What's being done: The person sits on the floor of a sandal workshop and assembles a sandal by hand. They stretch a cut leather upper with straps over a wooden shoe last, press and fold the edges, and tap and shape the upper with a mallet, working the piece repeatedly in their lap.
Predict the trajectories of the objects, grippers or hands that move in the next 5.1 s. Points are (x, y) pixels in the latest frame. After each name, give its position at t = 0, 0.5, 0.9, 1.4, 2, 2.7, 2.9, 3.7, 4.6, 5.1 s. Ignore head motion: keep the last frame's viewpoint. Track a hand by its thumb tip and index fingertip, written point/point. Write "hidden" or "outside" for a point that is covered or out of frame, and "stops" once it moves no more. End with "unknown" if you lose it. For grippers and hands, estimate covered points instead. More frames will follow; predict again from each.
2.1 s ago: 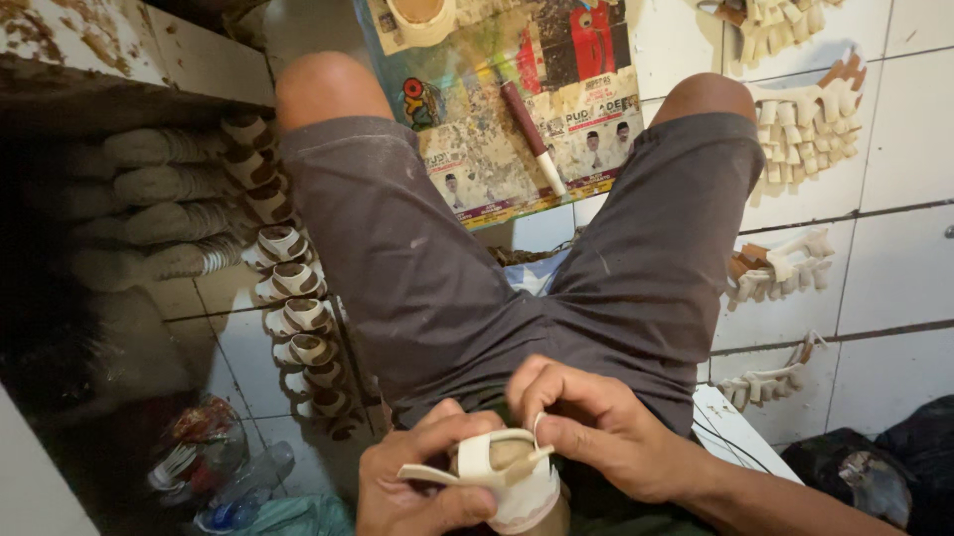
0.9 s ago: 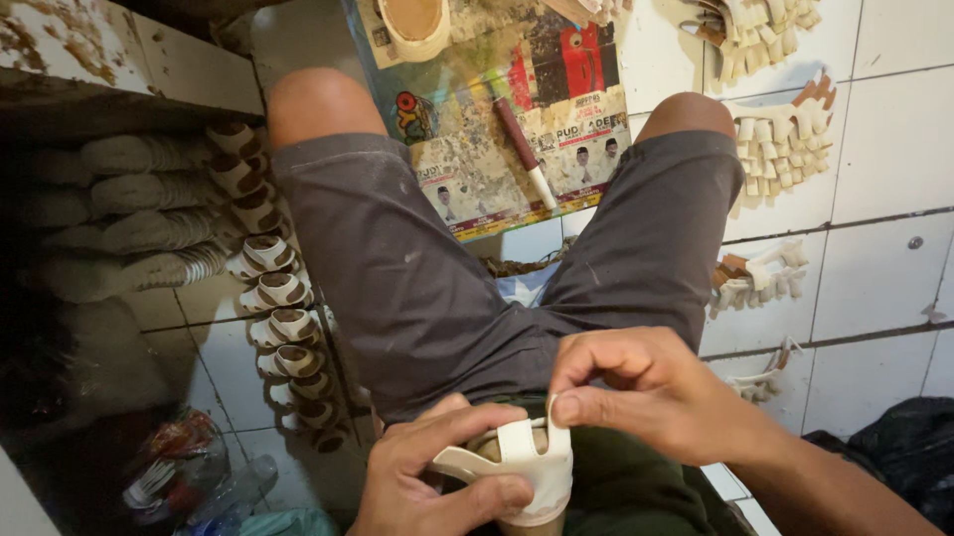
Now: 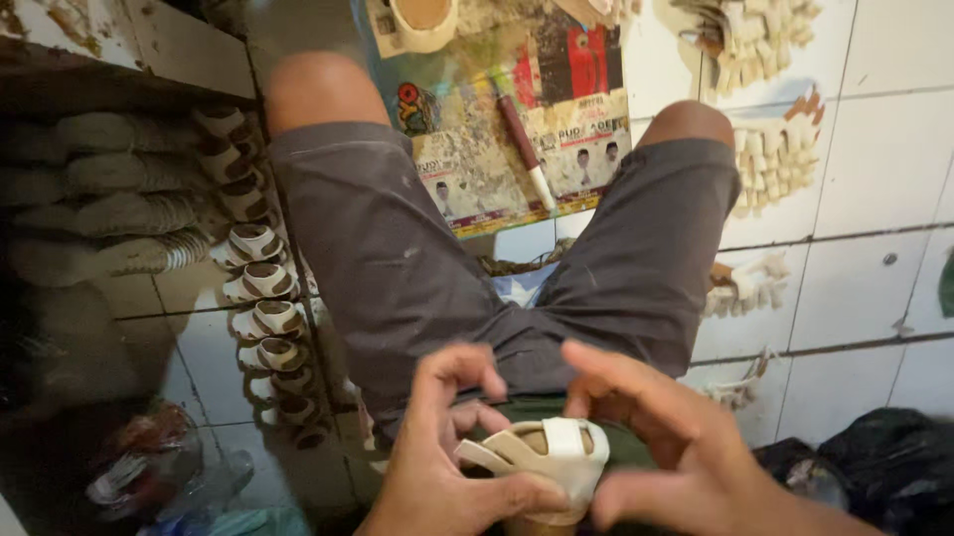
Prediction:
wooden shoe last with cream sandal upper: (552, 469) (530, 493) (554, 513) (551, 519) (562, 493) (453, 344) (473, 266) (577, 180) (481, 166) (481, 166)
cream leather heel strap piece: (748, 280) (748, 280) (748, 280) (748, 280) (748, 280) (748, 280) (748, 280) (751, 281) (914, 435) (947, 471)
left hand: (547, 492)/(497, 373) (515, 445)/(528, 440) (555, 477)/(590, 360) (527, 467)/(520, 468) (534, 462)/(540, 399) (442, 290)/(490, 317) (471, 285)/(461, 217) (692, 236)/(692, 241) (547, 205)/(535, 177) (844, 401)/(821, 378)
right hand: (589, 494)/(568, 359) (608, 484)/(579, 409) (644, 509)/(613, 410) (593, 514)/(585, 348) (590, 491)/(581, 337) (609, 372)/(598, 294) (662, 281)/(663, 250) (784, 246)/(781, 250) outside outside

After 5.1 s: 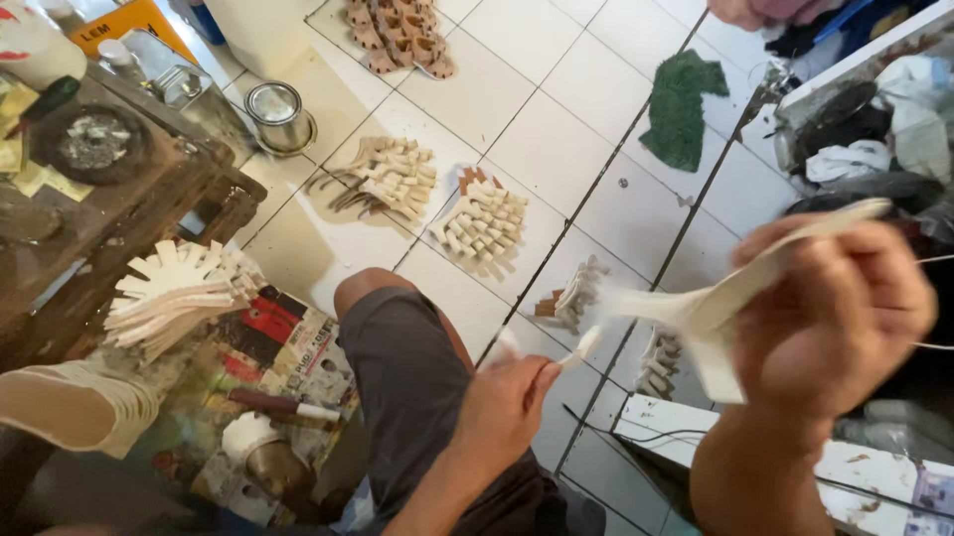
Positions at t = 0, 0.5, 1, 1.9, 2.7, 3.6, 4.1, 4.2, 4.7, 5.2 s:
cream leather heel strap piece: (704, 316) (462, 354) (392, 428) (394, 461) (341, 461) (352, 463) (319, 479) (324, 474) (371, 465) (388, 440)
left hand: (560, 370)/(547, 364) (404, 379)/(412, 332) (291, 493)/(321, 464) (331, 513)/(350, 524) (273, 515)/(301, 503) (294, 516)/(301, 490) (250, 531)/(266, 513) (257, 529)/(273, 503) (289, 521)/(312, 498) (243, 467)/(245, 453)
right hand: (829, 238)/(804, 248) (510, 297)/(489, 303) (380, 400)/(357, 389) (345, 493)/(319, 433) (379, 426)/(380, 431) (355, 473)/(348, 462) (403, 340)/(417, 379) (379, 379)/(378, 377) (342, 505)/(336, 499) (354, 463)/(346, 453)

